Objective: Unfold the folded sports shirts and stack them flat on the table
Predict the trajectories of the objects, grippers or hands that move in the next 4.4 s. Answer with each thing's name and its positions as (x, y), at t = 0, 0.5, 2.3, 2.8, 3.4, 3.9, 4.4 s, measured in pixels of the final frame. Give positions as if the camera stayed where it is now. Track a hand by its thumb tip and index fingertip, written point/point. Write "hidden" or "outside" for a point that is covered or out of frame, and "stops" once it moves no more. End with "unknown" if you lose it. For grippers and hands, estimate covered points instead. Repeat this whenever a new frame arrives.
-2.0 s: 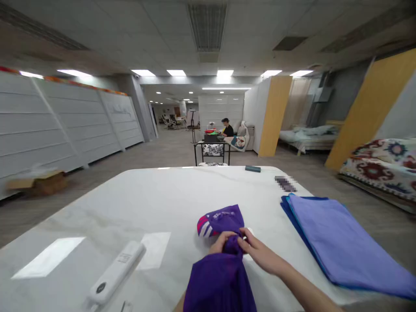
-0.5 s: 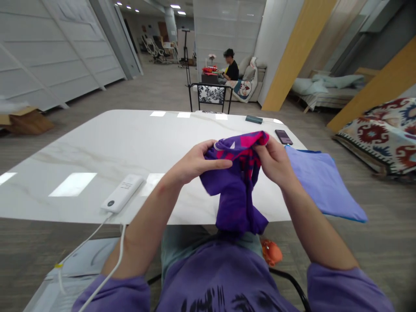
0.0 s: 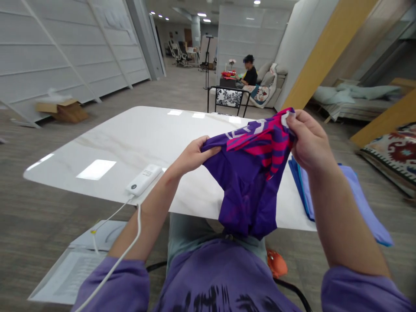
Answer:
dark purple shirt with pink striped sleeve: (250, 173) (243, 180) (248, 169) (240, 169) (237, 169) (228, 167) (229, 167)
left hand: (221, 148)/(218, 147) (232, 170)/(230, 161) (189, 98)/(188, 111) unknown
right hand: (285, 115)/(285, 119) (269, 113)/(270, 117) (401, 47)/(386, 37) unknown

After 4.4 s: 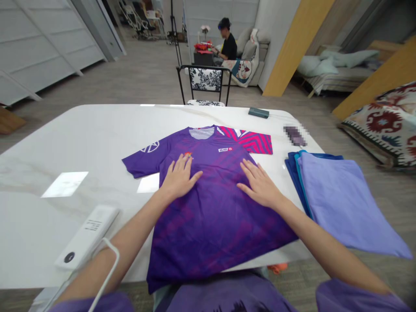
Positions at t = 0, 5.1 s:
lavender shirt with colorful print: (344, 199) (207, 189)
left hand: (200, 173)/(192, 158) (137, 104)/(134, 106)
right hand: (238, 185)/(239, 164) (244, 98)/(249, 102)

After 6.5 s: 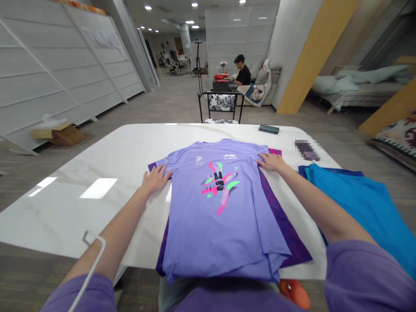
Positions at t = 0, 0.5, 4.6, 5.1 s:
blue PEAK shirt: (364, 208) (350, 212) hidden (209, 195)
left hand: (171, 171)/(166, 166) (217, 239)/(219, 208) unknown
right hand: (257, 160)/(260, 154) (367, 214)/(381, 218) unknown

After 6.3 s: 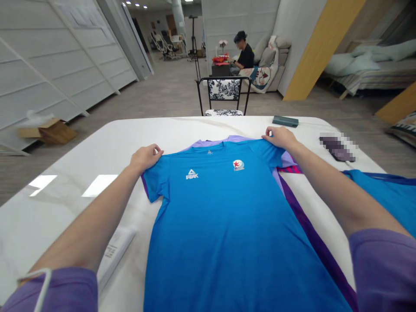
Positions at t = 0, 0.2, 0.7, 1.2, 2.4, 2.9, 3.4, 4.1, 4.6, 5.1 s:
blue PEAK shirt: (228, 230) (223, 242) stops
blue PEAK shirt: (390, 199) (390, 199) (390, 199) (381, 220) (315, 247) (258, 199) (254, 214) (250, 232) (256, 228) (242, 211)
left hand: (165, 152)/(160, 154) (163, 152)/(158, 153) (201, 193)/(192, 172) outside/(342, 300) unknown
right hand: (261, 137)/(267, 137) (260, 137)/(267, 134) (308, 173)/(310, 157) outside unknown

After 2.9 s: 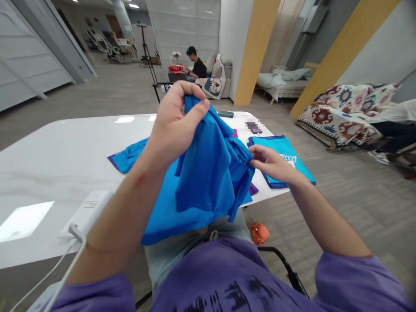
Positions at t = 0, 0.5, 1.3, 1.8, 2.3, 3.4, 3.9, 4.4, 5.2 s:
blue PEAK shirt: (211, 165) (211, 177) (211, 193) (214, 186) (202, 180) (198, 136) (186, 159) (180, 171) (186, 174)

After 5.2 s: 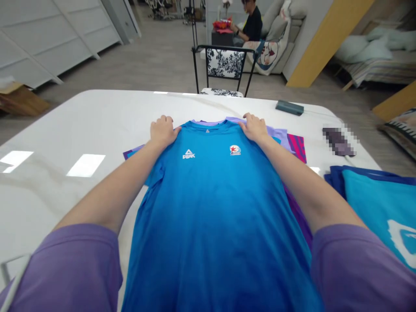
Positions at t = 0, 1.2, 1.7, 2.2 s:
blue PEAK shirt: (218, 217) (219, 281) stops
turquoise shirt with white print: (387, 212) (366, 243) (348, 227) outside
left hand: (182, 127)/(174, 123) outside unknown
right hand: (240, 123)/(244, 119) outside outside unknown

